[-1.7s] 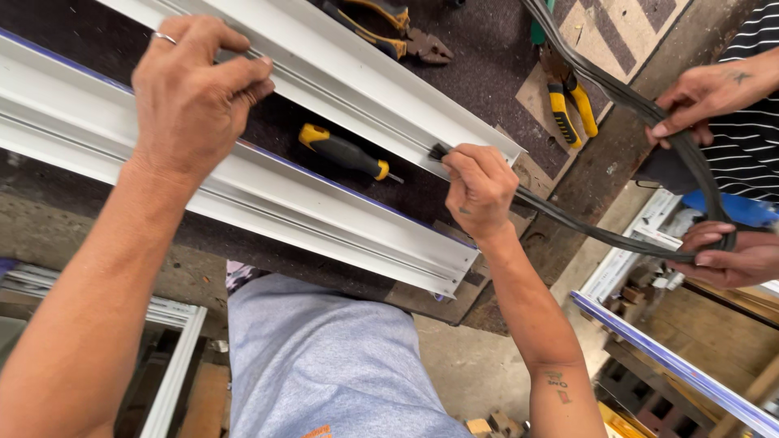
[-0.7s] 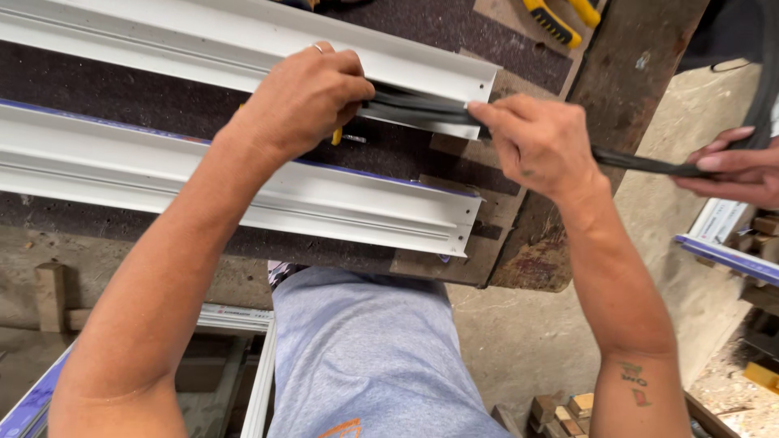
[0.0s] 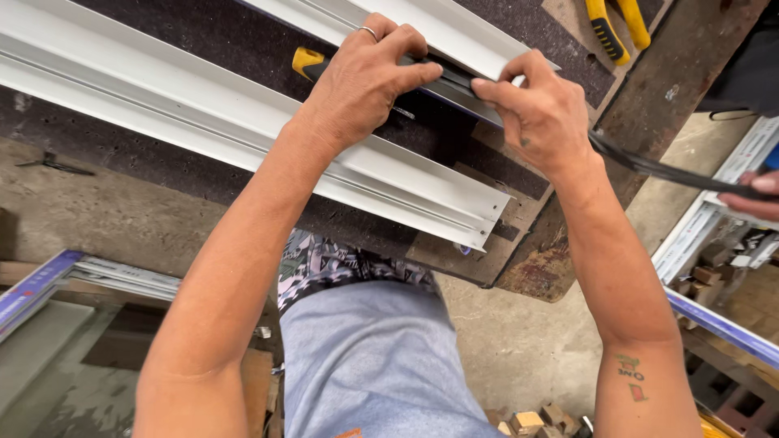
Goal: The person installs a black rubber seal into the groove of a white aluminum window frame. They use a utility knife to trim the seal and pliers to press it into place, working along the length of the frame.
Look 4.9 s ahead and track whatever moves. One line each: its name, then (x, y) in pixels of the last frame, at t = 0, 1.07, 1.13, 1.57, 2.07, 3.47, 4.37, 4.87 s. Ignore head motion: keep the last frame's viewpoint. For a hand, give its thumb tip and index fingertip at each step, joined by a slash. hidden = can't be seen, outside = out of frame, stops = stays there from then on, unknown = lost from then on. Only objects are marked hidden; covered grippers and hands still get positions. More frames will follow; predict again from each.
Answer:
black rubber seal strip: (596, 142) (609, 150) (616, 148) (601, 156) (583, 166) (646, 193) (676, 214) (681, 214)
right hand: (498, 99)/(479, 90) (578, 143)/(576, 137) (580, 143)/(578, 137) (588, 148)/(592, 139) (560, 145)/(562, 144) (560, 141)/(569, 123) (574, 147)/(584, 126) (578, 142)/(579, 140)

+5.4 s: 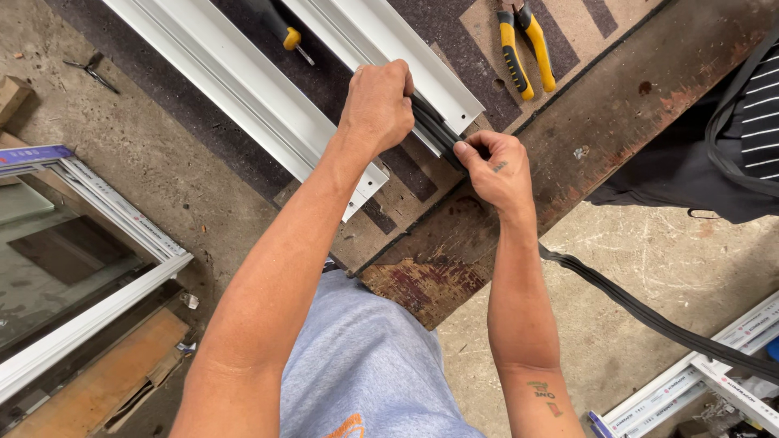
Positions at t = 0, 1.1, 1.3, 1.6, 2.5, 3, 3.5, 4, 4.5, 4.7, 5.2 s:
black rubber seal strip: (545, 253) (532, 250) (534, 256) (535, 255) (483, 187) (475, 181) (477, 186) (476, 188) (481, 189) (475, 184) (477, 192)
white aluminum frame profile with purple tape: (359, 30) (359, 30) (359, 30) (359, 30) (359, 30) (365, 20) (382, 34) (381, 41) stops
left hand: (400, 100)/(409, 96) (407, 83)/(401, 82) (408, 88)/(404, 81) (393, 101)/(398, 90) (386, 81)/(389, 79) (373, 75)/(382, 75) (370, 64)/(378, 63) (361, 66)/(373, 57) (370, 63)/(369, 68) (360, 63)/(362, 52) (351, 57)/(360, 56)
right hand: (459, 144)/(464, 150) (450, 134)/(454, 142) (449, 134)/(455, 140) (448, 136)/(455, 141) (451, 98)/(469, 86) (438, 87)/(450, 74) (438, 89)/(450, 78) (419, 114)/(454, 77) (417, 111)/(455, 75) (422, 108)/(457, 81) (423, 103)/(451, 82)

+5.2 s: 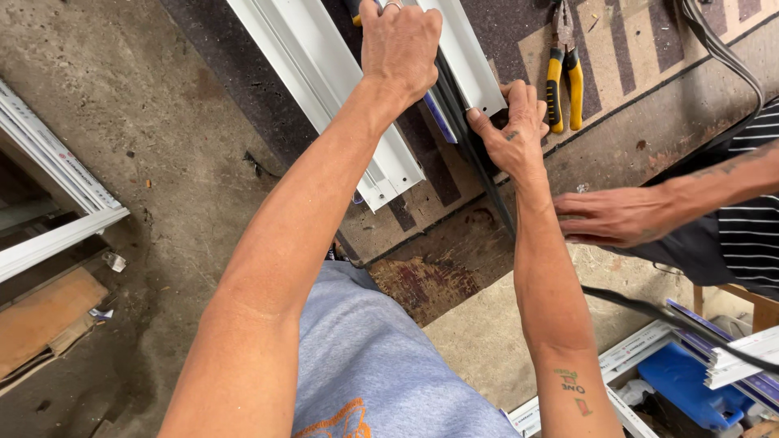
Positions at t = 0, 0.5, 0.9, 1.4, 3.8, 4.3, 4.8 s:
black rubber seal strip: (499, 207) (499, 213) (481, 169) (483, 158) hidden hidden (479, 142)
white aluminum frame profile with purple tape: (456, 46) (457, 52) (462, 65) stops
left hand: (407, 50)/(417, 52) (413, 50)/(419, 40) (421, 46)/(421, 41) (430, 42)/(428, 47) unknown
right hand: (465, 113)/(492, 100) (467, 115)/(491, 102) (466, 161)/(477, 126) (462, 144)/(468, 129) unknown

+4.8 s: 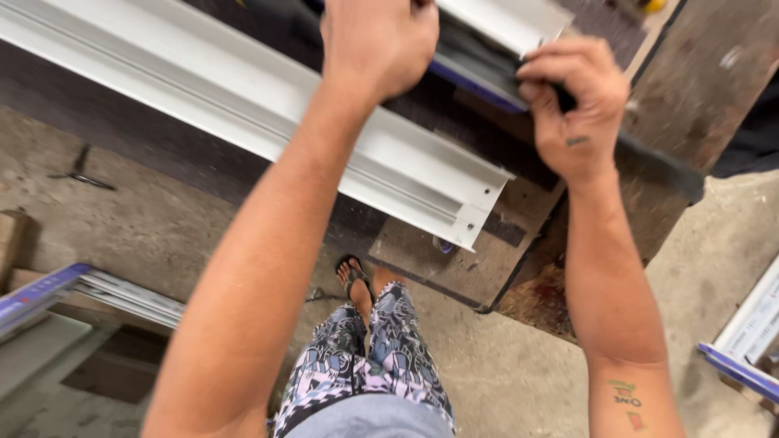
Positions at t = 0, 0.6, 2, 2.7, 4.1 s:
black rubber seal strip: (562, 97) (584, 102) (505, 6) (498, 15) (493, 11)
white aluminum frame profile with purple tape: (493, 22) (493, 22) outside outside outside
left hand: (423, 3)/(416, 5) (431, 7)/(421, 5) outside outside outside
right hand: (523, 72)/(521, 73) (448, 66)/(465, 59) (430, 10)/(435, 8) (419, 21)/(417, 15) (422, 7)/(415, 22)

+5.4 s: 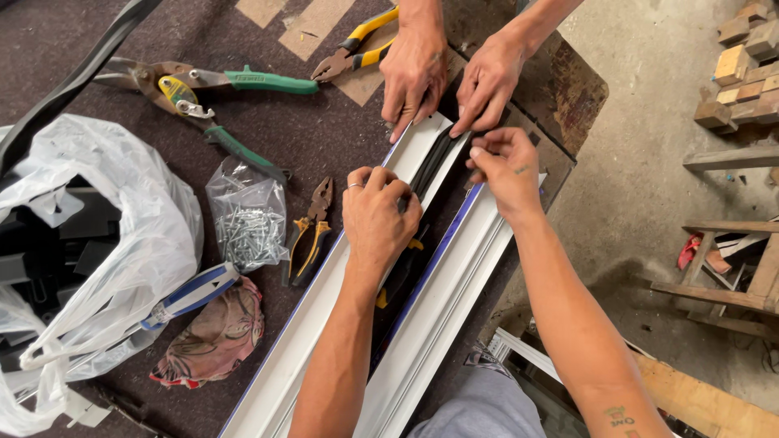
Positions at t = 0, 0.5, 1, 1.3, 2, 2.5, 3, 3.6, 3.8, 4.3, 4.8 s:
white aluminum frame profile with purple tape: (316, 310) (316, 298) (317, 300) (311, 312) (307, 319) (307, 320) (307, 320) (310, 316) (306, 325) stops
right hand: (474, 148)/(482, 139) (478, 140)/(491, 112) (446, 164)/(443, 154) (420, 206)/(422, 190) (424, 202)/(428, 201) (422, 201)/(426, 203) (421, 202)/(426, 209) (421, 206)/(427, 210) (417, 207)/(422, 205) (420, 203)/(428, 206) (418, 201)/(426, 210)

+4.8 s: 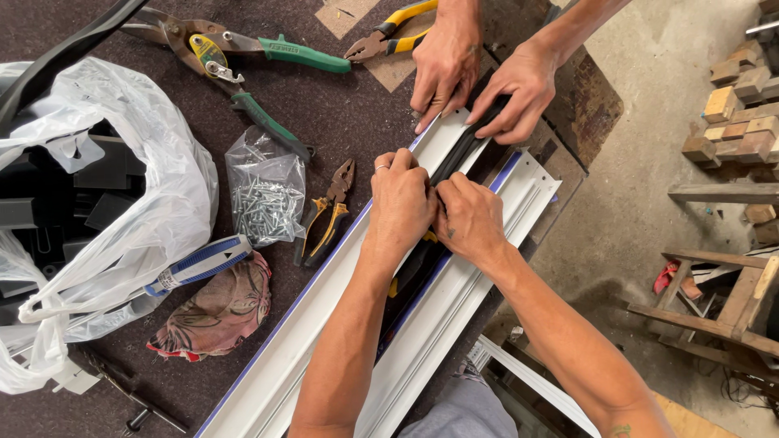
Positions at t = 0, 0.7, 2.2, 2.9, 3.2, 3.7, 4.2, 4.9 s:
black rubber seal strip: (463, 147) (458, 156) (448, 145) (450, 146) (450, 141) (452, 140) (451, 142) (445, 143)
white aluminum frame profile with purple tape: (310, 314) (311, 315) (330, 291) (335, 289) (338, 283) (346, 278) (345, 277) (356, 271)
right hand: (436, 195)/(444, 204) (434, 206)/(440, 210) (430, 201)/(434, 194) (427, 200)/(437, 198) (427, 201)/(435, 200) (424, 207)/(436, 205) (421, 211)/(436, 210) (422, 215)/(433, 200)

